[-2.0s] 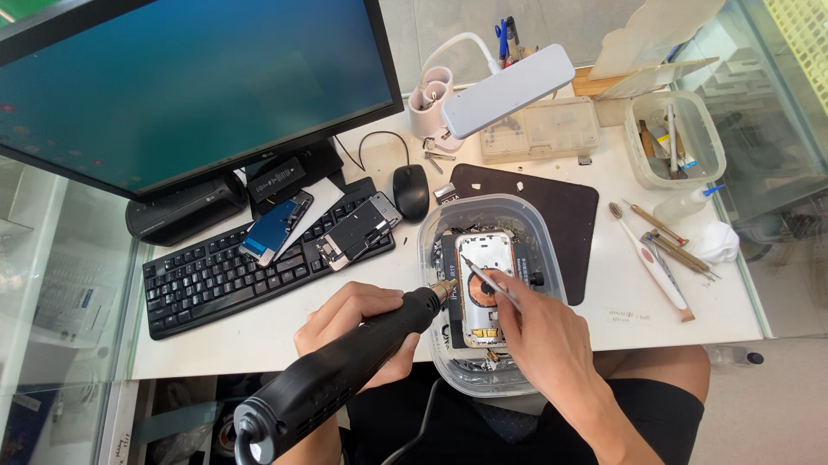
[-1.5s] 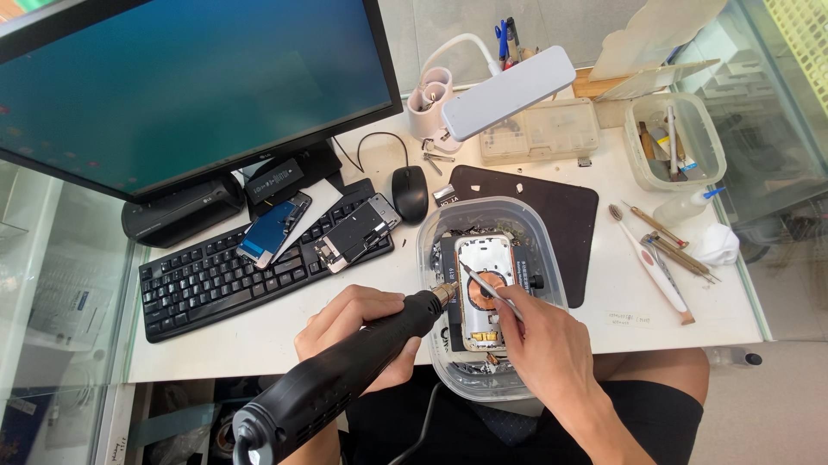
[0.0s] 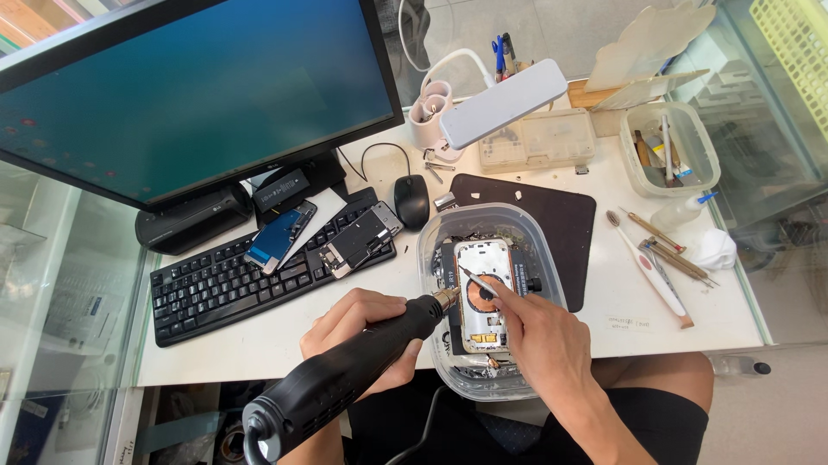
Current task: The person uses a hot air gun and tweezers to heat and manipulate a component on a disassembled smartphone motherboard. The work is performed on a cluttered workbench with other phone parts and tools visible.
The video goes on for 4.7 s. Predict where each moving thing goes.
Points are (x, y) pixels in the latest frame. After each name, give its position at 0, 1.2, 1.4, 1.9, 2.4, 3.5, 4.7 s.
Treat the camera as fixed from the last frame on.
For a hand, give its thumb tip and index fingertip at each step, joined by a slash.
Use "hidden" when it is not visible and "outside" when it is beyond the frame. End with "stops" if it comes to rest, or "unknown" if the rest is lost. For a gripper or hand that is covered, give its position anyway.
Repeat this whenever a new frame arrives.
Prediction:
right hand: (503, 306)/(496, 283) (502, 307)/(493, 286) (503, 308)/(492, 286) (503, 310)/(493, 285) (502, 317)/(498, 295) (499, 321)/(494, 292) (495, 321)/(493, 297)

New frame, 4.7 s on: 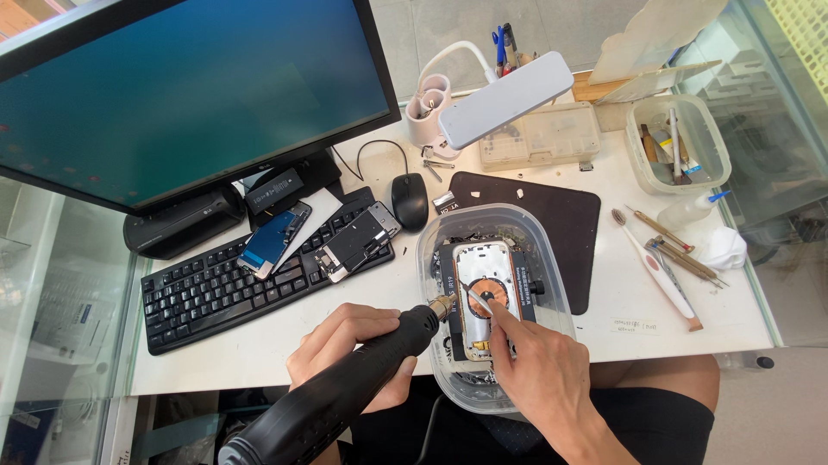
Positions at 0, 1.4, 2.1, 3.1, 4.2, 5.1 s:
black hot air gun: (339, 384) (340, 382) (339, 383) (335, 340) stops
left hand: (409, 353)/(390, 323) (410, 350)/(390, 321) (408, 350)/(390, 321) (403, 317)/(379, 293) (399, 314)/(378, 290) (397, 312)/(376, 290)
right hand: (496, 329)/(494, 303) (491, 329)/(490, 294) (490, 324)/(495, 292) (493, 323)/(501, 319) (501, 310)/(502, 295) (499, 310)/(506, 312)

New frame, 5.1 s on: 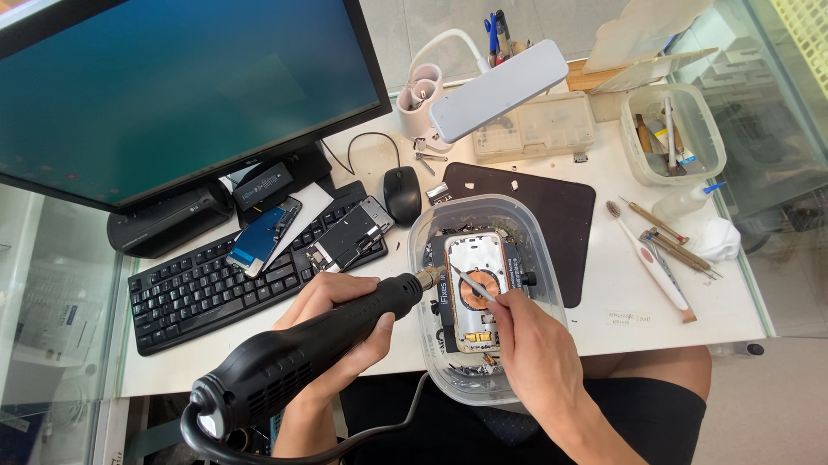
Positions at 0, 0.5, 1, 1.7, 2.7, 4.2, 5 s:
thin metal tweezers tool: (480, 291) (484, 283) (483, 286) (484, 284) (486, 272) (478, 275) (478, 277)
right hand: (495, 306)/(501, 307) (501, 301)/(507, 299) (501, 304)/(505, 300) (506, 304)/(504, 293) (512, 291)/(503, 268) (512, 296)/(491, 274) (500, 293)/(490, 278)

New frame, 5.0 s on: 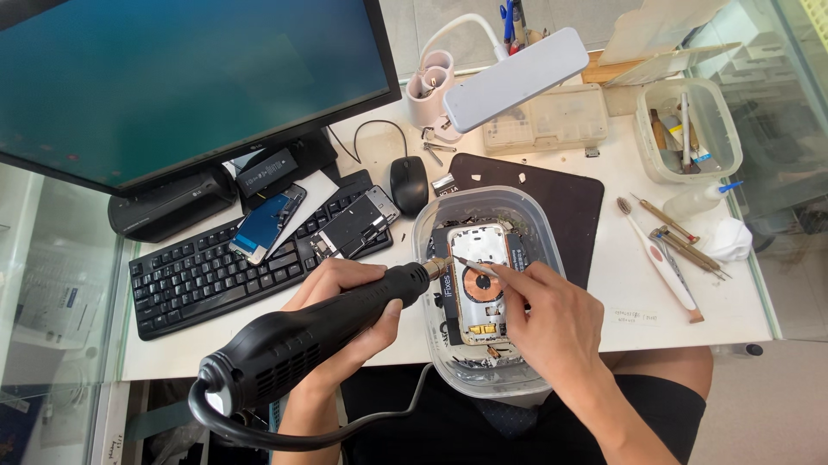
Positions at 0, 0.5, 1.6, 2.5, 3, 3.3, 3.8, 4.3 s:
right hand: (509, 286)/(498, 270) (503, 290)/(492, 269) (503, 302)/(492, 272) (500, 305)/(492, 278) (495, 305)/(489, 276) (495, 300)/(489, 272) (501, 290)/(494, 270) (500, 291)/(488, 267)

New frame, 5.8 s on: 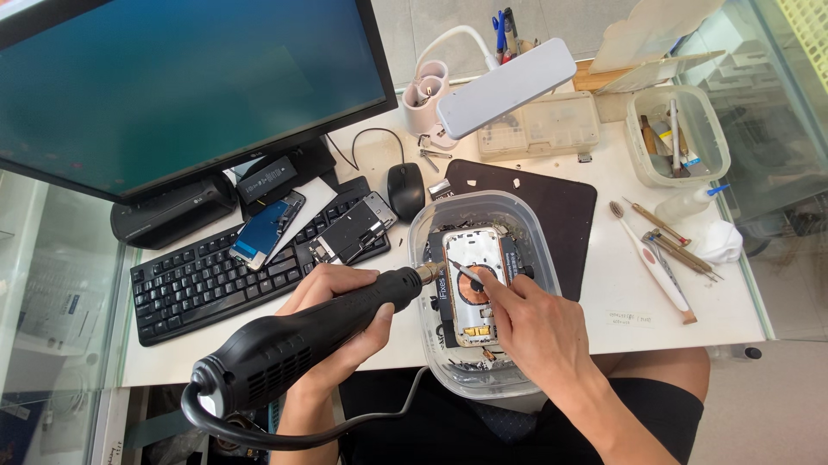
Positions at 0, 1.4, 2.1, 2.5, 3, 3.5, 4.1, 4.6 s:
black hot air gun: (322, 327) (324, 306) (322, 307) stops
right hand: (495, 298)/(484, 270) (493, 291)/(494, 290) (491, 292)/(491, 286) (493, 292)/(492, 283) (494, 290)/(490, 278) (495, 290)/(491, 284) (491, 287)/(487, 280) (491, 286)/(489, 277)

